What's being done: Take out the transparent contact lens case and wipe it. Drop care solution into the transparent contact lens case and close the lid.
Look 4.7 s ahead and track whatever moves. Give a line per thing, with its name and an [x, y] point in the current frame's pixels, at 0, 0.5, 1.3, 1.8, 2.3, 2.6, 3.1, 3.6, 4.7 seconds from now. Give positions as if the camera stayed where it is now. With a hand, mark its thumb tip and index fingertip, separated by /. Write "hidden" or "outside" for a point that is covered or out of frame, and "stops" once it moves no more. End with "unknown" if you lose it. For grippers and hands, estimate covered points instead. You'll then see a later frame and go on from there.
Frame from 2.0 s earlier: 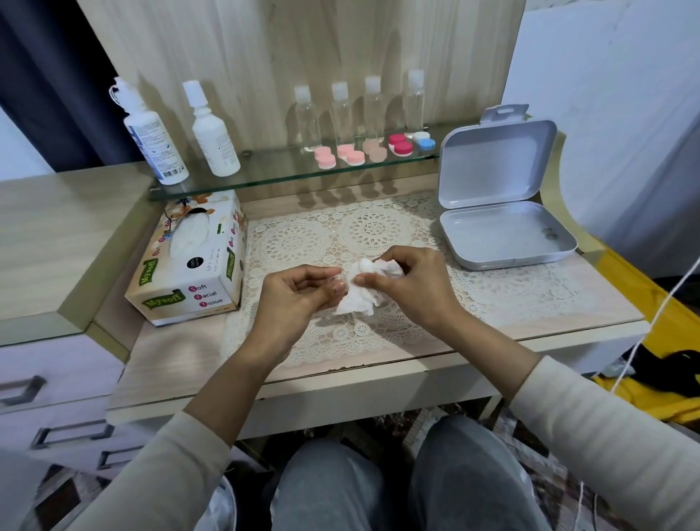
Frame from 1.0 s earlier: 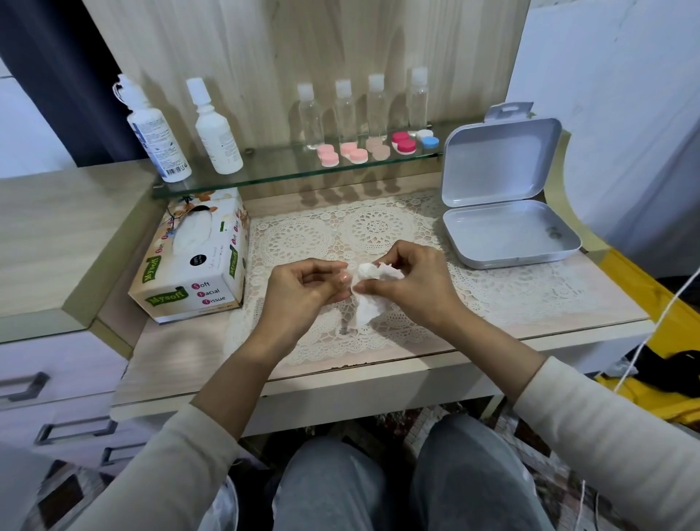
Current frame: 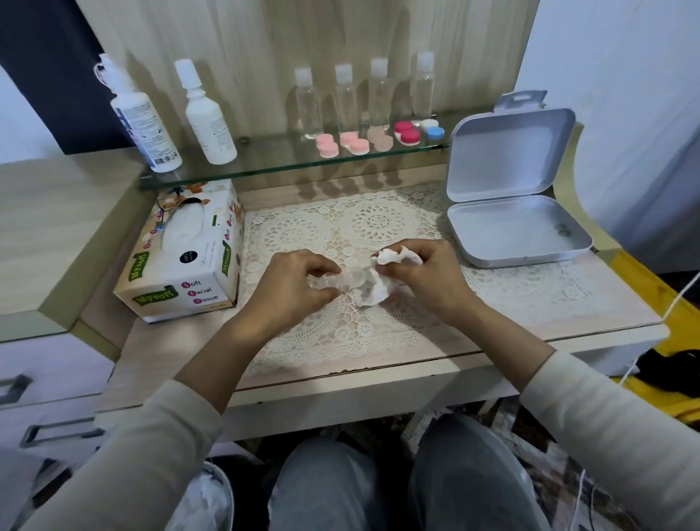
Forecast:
crumpled white tissue: [383, 276] [389, 283] [187, 422] outside outside outside hidden hidden hidden
left hand: [341, 286]/[340, 263] [343, 288]/[339, 265] [124, 429]/[114, 392] outside outside outside outside [139, 380]/[140, 338] [235, 178]/[212, 157]
right hand: [374, 267]/[373, 255] [383, 270]/[386, 264] [188, 401]/[168, 389] [135, 511]/[126, 520] [148, 530]/[154, 511] outside/[158, 524] outside [194, 379]/[191, 351] [406, 282]/[394, 262]

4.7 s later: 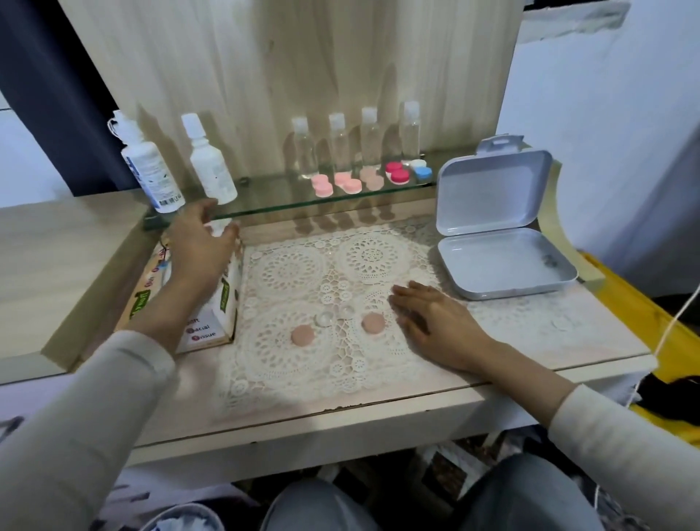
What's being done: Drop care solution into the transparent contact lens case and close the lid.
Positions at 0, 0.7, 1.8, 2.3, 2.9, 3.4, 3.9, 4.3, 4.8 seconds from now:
small white care solution bottle: [212, 172] [212, 169] [328, 273] [353, 330] [355, 335] [355, 337] [354, 339] [355, 339] [396, 292]
white bottle cap: [192, 126] [193, 126] [320, 219] [347, 283] [353, 295] [351, 297] [344, 287] [309, 274] [283, 307]
left hand: [235, 219]/[214, 200] [229, 177]/[200, 168] [343, 298]/[321, 263] [369, 353]/[354, 317] [349, 288]/[382, 250] [355, 304]/[367, 261] [360, 291]/[356, 271] [320, 274]/[316, 254] [289, 304]/[292, 287]
right hand: [399, 316]/[388, 295] [400, 318]/[387, 297] [373, 300]/[366, 278] [349, 338]/[355, 307] [352, 347]/[355, 310] [353, 359]/[358, 313] [351, 360]/[352, 314] [351, 363]/[354, 319] [388, 315]/[394, 271]

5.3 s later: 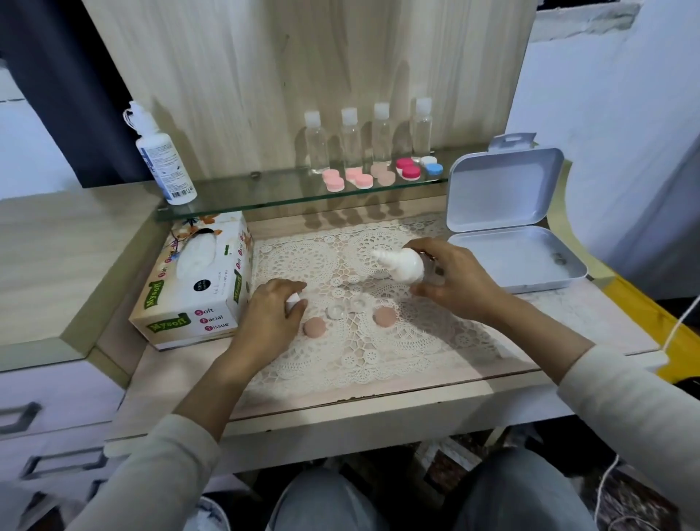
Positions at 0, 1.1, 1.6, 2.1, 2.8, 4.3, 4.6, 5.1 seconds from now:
small white care solution bottle: [411, 266] [387, 280] [380, 281] [378, 280] [378, 281] [402, 278] stops
left hand: [303, 298]/[303, 282] [352, 320]/[341, 302] [347, 320]/[339, 302] stops
right hand: [409, 290]/[403, 247] [397, 285]/[370, 255] [391, 281]/[360, 254] [392, 278]/[359, 255] [392, 278]/[359, 255] [418, 282]/[385, 256] stops

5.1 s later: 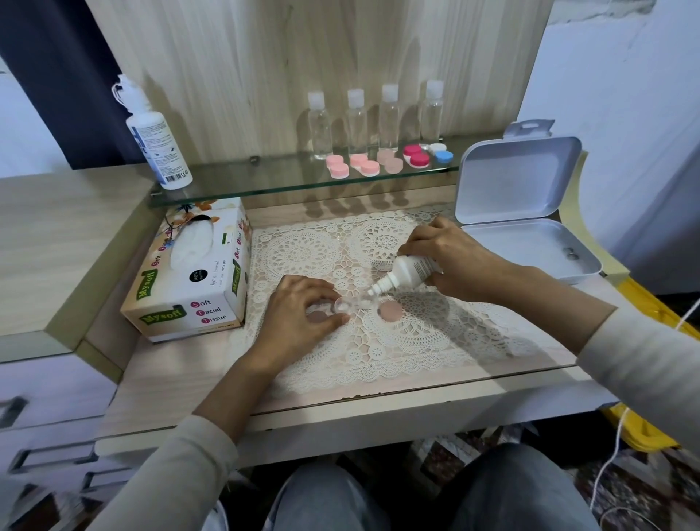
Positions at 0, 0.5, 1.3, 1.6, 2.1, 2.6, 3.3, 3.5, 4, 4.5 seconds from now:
small white care solution bottle: [411, 272] [413, 270] [410, 266] [414, 268] [414, 270] [414, 269] [413, 269] [412, 269] [422, 255] [431, 227]
white bottle cap: hidden hidden hidden [304, 291] [426, 196] [423, 207] [423, 217] [422, 220] [430, 207] [438, 183]
left hand: [349, 312]/[342, 295] [350, 314]/[342, 295] [336, 304]/[334, 275] [301, 295]/[316, 276] [427, 201]/[433, 170] [426, 211]/[428, 188] [434, 228]/[426, 181] [418, 230]/[432, 183] [353, 251]/[350, 237] [316, 307]/[302, 287]
right hand: [426, 275]/[396, 248] [424, 279]/[398, 247] [400, 279]/[410, 244] [402, 279]/[415, 245] [403, 281]/[415, 241] [402, 280]/[413, 241] [402, 280]/[411, 240] [401, 281]/[409, 240] [413, 264]/[429, 235] [422, 228]/[442, 208]

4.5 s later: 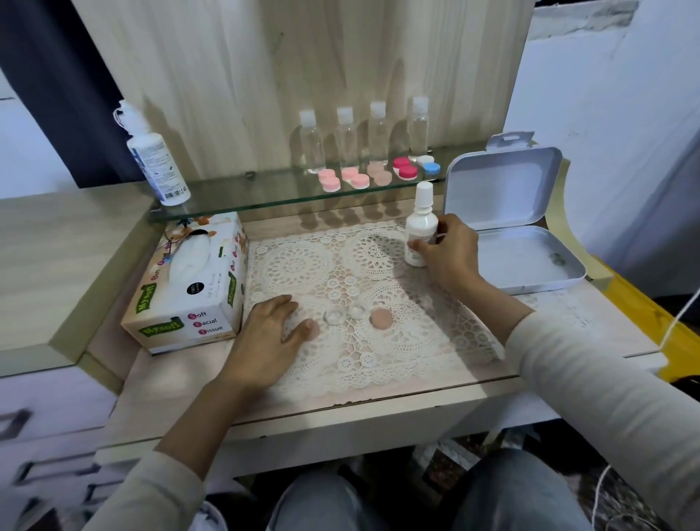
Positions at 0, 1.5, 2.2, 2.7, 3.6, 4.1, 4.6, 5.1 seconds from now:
round dusty-pink lens case lid: [311, 331] [307, 323] [333, 319] stops
round dusty-pink lens case lid: [382, 319] hidden hidden hidden hidden hidden [381, 322] [374, 305]
left hand: [310, 317]/[297, 297] [317, 323]/[313, 307] [342, 325]/[340, 301] [352, 330]/[339, 294] [354, 323]/[329, 306] [336, 321]/[343, 304] [343, 328]/[337, 298] [339, 329]/[337, 306]
right hand: [412, 238]/[431, 218] [360, 307]/[352, 294] [348, 319]/[349, 303] [350, 314]/[349, 302] [354, 313]/[349, 304] [352, 314]/[348, 303] [375, 326]/[373, 299] [376, 305]/[365, 292]

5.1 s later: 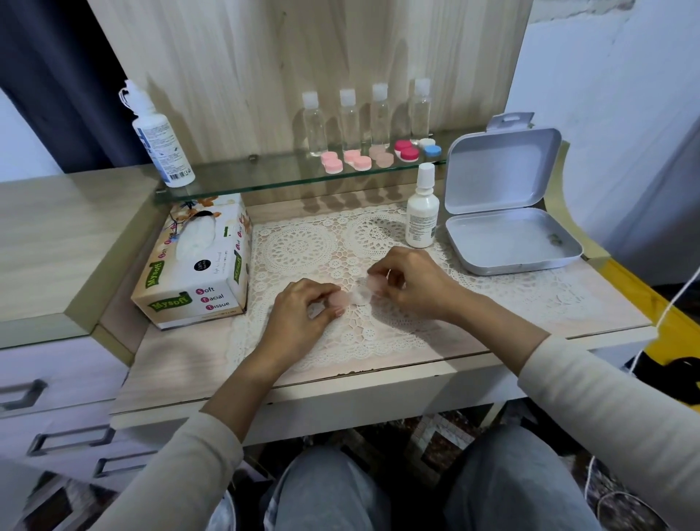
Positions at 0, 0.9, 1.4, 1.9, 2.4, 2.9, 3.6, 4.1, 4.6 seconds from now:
round dusty-pink lens case lid: [376, 282] [361, 298] [362, 299] [362, 301] [364, 298] stops
right hand: [378, 283]/[367, 270] [356, 295]/[355, 291] [350, 297]/[364, 289] [359, 297]/[358, 291] [354, 297]/[346, 291] [361, 295]/[354, 293] [366, 302]/[354, 295] [363, 304]/[354, 294] [364, 301]/[362, 270]

